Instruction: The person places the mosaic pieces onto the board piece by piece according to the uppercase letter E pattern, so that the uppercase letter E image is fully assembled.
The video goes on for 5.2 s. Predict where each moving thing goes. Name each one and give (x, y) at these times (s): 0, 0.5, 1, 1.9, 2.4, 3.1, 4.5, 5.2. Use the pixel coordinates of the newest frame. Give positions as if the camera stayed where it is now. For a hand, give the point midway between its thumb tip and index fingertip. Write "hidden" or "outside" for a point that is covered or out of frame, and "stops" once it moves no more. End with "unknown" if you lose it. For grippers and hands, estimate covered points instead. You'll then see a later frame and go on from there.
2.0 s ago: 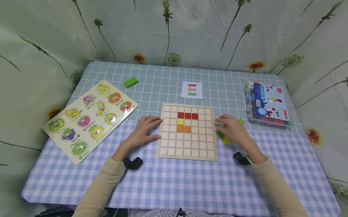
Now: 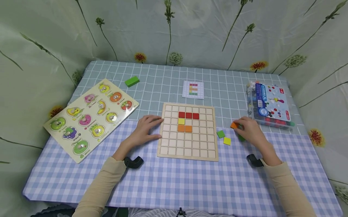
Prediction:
orange square tile: (234, 125) (227, 124) (216, 128) (201, 130) (196, 130) stops
right hand: (234, 126) (227, 125) (214, 128) (199, 130) (194, 130) (207, 129) (225, 140) (220, 140)

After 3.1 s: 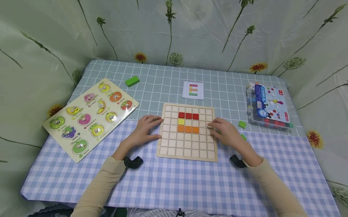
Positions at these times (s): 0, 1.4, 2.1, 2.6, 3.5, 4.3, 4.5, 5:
yellow square tile: hidden (226, 140) (222, 138) (206, 134) (185, 134) (181, 135) stops
right hand: (207, 129) (225, 141) (220, 140) (203, 135) (182, 136) (178, 137) (178, 137) (183, 135)

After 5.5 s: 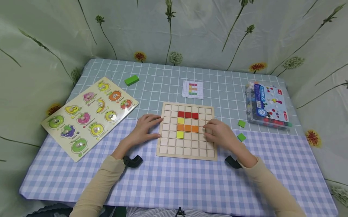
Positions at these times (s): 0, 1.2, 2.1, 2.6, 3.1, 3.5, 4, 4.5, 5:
green square tile: hidden (220, 133) (210, 132) (196, 136) (187, 141) (183, 144) (180, 143) stops
right hand: (202, 132) (217, 134) (209, 134) (195, 138) (186, 143) (181, 145) (177, 145) (178, 144) (186, 141)

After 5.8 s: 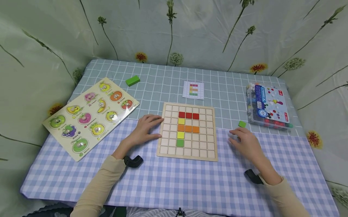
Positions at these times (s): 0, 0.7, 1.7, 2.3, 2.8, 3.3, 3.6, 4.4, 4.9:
green square tile: (242, 137) (242, 137) (237, 135) (215, 135) (200, 138) (193, 142) (190, 143) stops
right hand: (228, 137) (239, 137) (235, 137) (213, 136) (198, 139) (191, 143) (188, 144) (190, 141) (213, 132)

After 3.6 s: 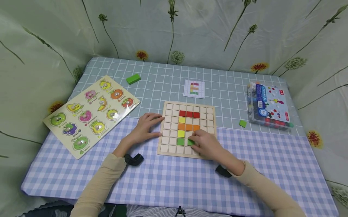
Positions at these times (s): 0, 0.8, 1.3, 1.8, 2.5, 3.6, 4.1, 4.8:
green square tile: (243, 124) (243, 124) (243, 124) (243, 124) (243, 124) (232, 126) (221, 128) (205, 137)
right hand: (188, 143) (191, 139) (213, 131) (234, 126) (241, 125) (232, 127) (220, 130) (204, 138)

